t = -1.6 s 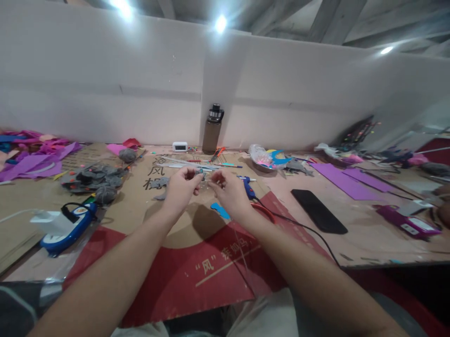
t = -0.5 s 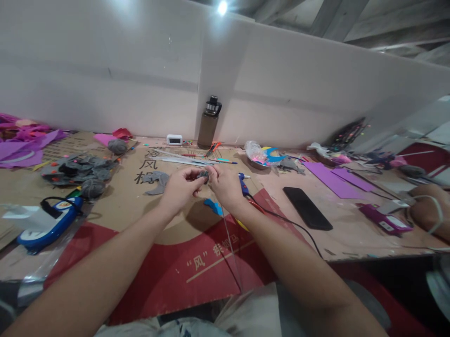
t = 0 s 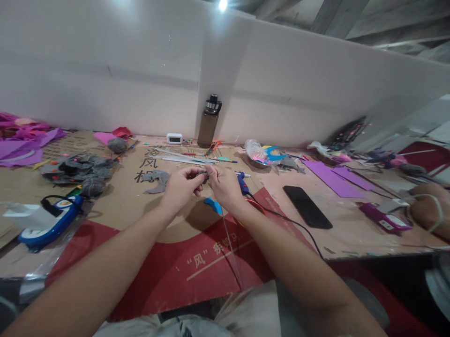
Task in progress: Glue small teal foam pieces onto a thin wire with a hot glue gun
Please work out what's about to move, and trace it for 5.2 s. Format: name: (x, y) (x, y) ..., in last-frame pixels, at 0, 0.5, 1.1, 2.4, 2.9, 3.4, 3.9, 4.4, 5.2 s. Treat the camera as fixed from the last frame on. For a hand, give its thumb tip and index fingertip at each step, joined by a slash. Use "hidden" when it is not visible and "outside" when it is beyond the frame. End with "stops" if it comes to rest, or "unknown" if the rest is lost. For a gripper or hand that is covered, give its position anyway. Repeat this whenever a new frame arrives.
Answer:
small teal foam piece wrapped in gray yarn: (202, 174) (203, 176) (198, 175) (187, 160) (181, 163) (181, 164) (182, 164) (181, 168) (185, 169)
long gray yarn strand: (227, 234) (227, 235) (221, 230) (217, 219) (212, 221) (212, 221) (216, 222) stops
left hand: (208, 174)/(207, 175) (209, 172)/(206, 173) (200, 168)/(196, 167) (191, 161)/(189, 157) (185, 161)/(184, 163) (185, 159)/(184, 161) (186, 161)/(186, 161) (184, 161)/(182, 165) (189, 164)/(185, 166)
right hand: (206, 164)/(208, 182) (208, 164)/(212, 180) (197, 188)/(207, 178) (185, 140)/(190, 153) (180, 148)/(188, 162) (184, 157)/(187, 165) (186, 158)/(189, 164) (186, 162)/(188, 161) (188, 165)/(190, 167)

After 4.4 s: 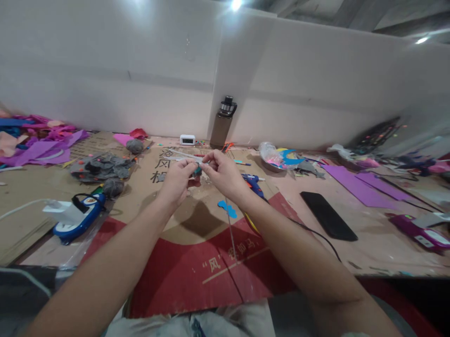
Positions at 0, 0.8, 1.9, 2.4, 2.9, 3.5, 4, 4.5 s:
small teal foam piece wrapped in gray yarn: (198, 170) (201, 171) (209, 170) (204, 170) (198, 166) (198, 169) stops
blue hot glue gun: (252, 183) (252, 183) (252, 183) (252, 183) (252, 183) (249, 178) (243, 168) (237, 172)
long gray yarn strand: (230, 227) (231, 228) (234, 227) (232, 227) (220, 228) (209, 233) (218, 226) (218, 228)
left hand: (201, 164)/(198, 167) (206, 167)/(201, 168) (210, 169)/(209, 167) (208, 168)/(204, 166) (203, 165)/(198, 165) (203, 168)/(197, 169) (204, 170)/(199, 172) (206, 171)/(201, 173)
right hand: (202, 164)/(204, 164) (205, 168)/(206, 169) (209, 164)/(213, 166) (208, 164)/(210, 164) (217, 163)/(218, 166) (252, 185)/(252, 185) (240, 186)/(237, 176) (233, 188)/(229, 174)

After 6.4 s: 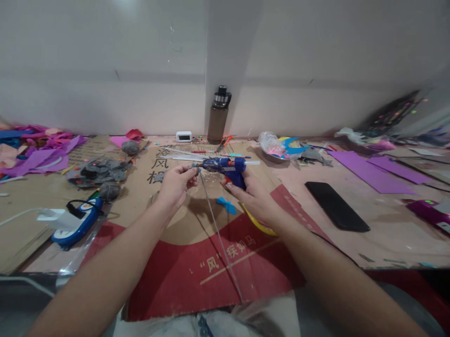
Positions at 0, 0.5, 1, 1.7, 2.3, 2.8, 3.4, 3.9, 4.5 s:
small teal foam piece wrapped in gray yarn: (196, 169) (196, 169) (198, 169) (205, 171) stops
blue hot glue gun: (230, 168) (238, 161) (246, 167) (256, 175) stops
long gray yarn strand: (216, 227) (206, 234) (205, 232) (220, 226) (220, 226) (219, 227) stops
left hand: (200, 169)/(195, 171) (200, 169)/(193, 171) (203, 168)/(197, 170) (208, 173)/(207, 172) (208, 173)/(207, 173) (210, 175)/(208, 174) (211, 175)/(208, 175) (211, 174)/(207, 174) (208, 174)/(205, 173)
right hand: (228, 184)/(225, 171) (235, 179)/(236, 168) unknown

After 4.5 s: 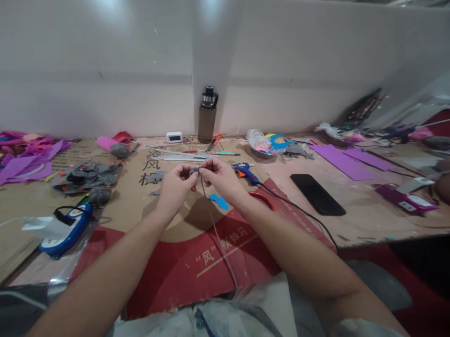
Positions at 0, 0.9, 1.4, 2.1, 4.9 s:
small teal foam piece wrapped in gray yarn: (196, 172) (199, 173) (200, 170) (200, 171) (144, 154)
long gray yarn strand: (214, 225) (215, 223) (216, 223) (220, 224) (191, 168)
left hand: (199, 173)/(197, 172) (204, 175)/(201, 173) (203, 173)/(198, 173) (202, 172)/(196, 172) (141, 152)/(141, 155)
right hand: (200, 170)/(203, 169) (202, 170)/(206, 170) (203, 169)/(207, 169) (204, 172)/(208, 173) (218, 143)/(205, 161)

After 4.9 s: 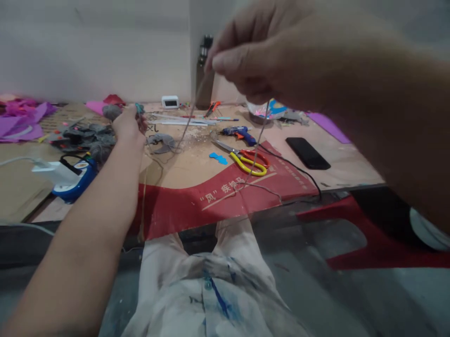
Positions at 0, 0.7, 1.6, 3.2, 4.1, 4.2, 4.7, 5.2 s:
small teal foam piece wrapped in gray yarn: (139, 110) (142, 85) (187, 118) (187, 123) (179, 120) (180, 120) (182, 119) (184, 117)
blue hot glue gun: (239, 134) (239, 134) (239, 134) (233, 134) (219, 105) (217, 107) (213, 114) (212, 114)
long gray yarn strand: (190, 117) (163, 146) (190, 172) (195, 165) (173, 160) stops
left hand: (135, 107)/(136, 110) (140, 78)/(145, 84) (188, 114)/(184, 119) (186, 118)/(185, 122) (179, 117)/(176, 121) (180, 117)/(177, 121) (183, 116)/(179, 120) (185, 116)/(181, 120)
right hand: (222, 54)/(207, 82) (191, 135)/(189, 133) (199, 148)/(206, 157) (237, 140)/(238, 140) (214, 124)/(211, 122) (213, 126)/(210, 121) (210, 131)/(206, 125) (211, 131)/(206, 121)

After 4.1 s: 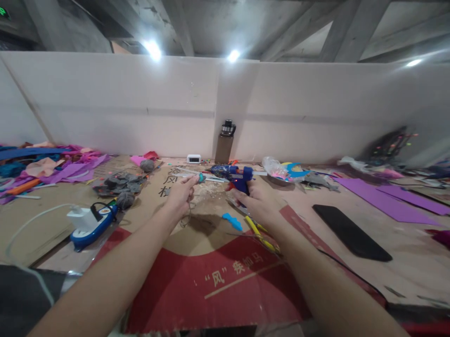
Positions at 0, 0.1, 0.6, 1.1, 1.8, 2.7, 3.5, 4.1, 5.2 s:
small teal foam piece wrapped in gray yarn: (201, 178) (202, 178) (203, 178) (205, 177) (206, 177) (206, 176) (200, 176) (209, 181) (219, 184)
blue hot glue gun: (237, 175) (235, 176) (231, 180) (230, 180) (232, 180) (234, 179) (251, 171) (261, 190) (266, 190)
long gray yarn strand: (188, 215) (189, 216) (190, 216) (190, 217) (190, 219) (191, 218) (200, 220) (207, 223) (212, 221)
left hand: (201, 176)/(198, 178) (202, 176)/(199, 178) (204, 176)/(201, 178) (206, 177)/(202, 178) (207, 177)/(204, 178) (207, 177)/(203, 178) (201, 177)/(197, 178) (209, 181)/(207, 182) (219, 186)/(216, 187)
right hand: (232, 188)/(230, 184) (231, 189)/(228, 183) (228, 192)/(224, 186) (229, 192)/(225, 182) (230, 191)/(227, 179) (231, 190)/(227, 178) (244, 181)/(246, 176) (262, 192)/(271, 192) (222, 190)/(227, 186)

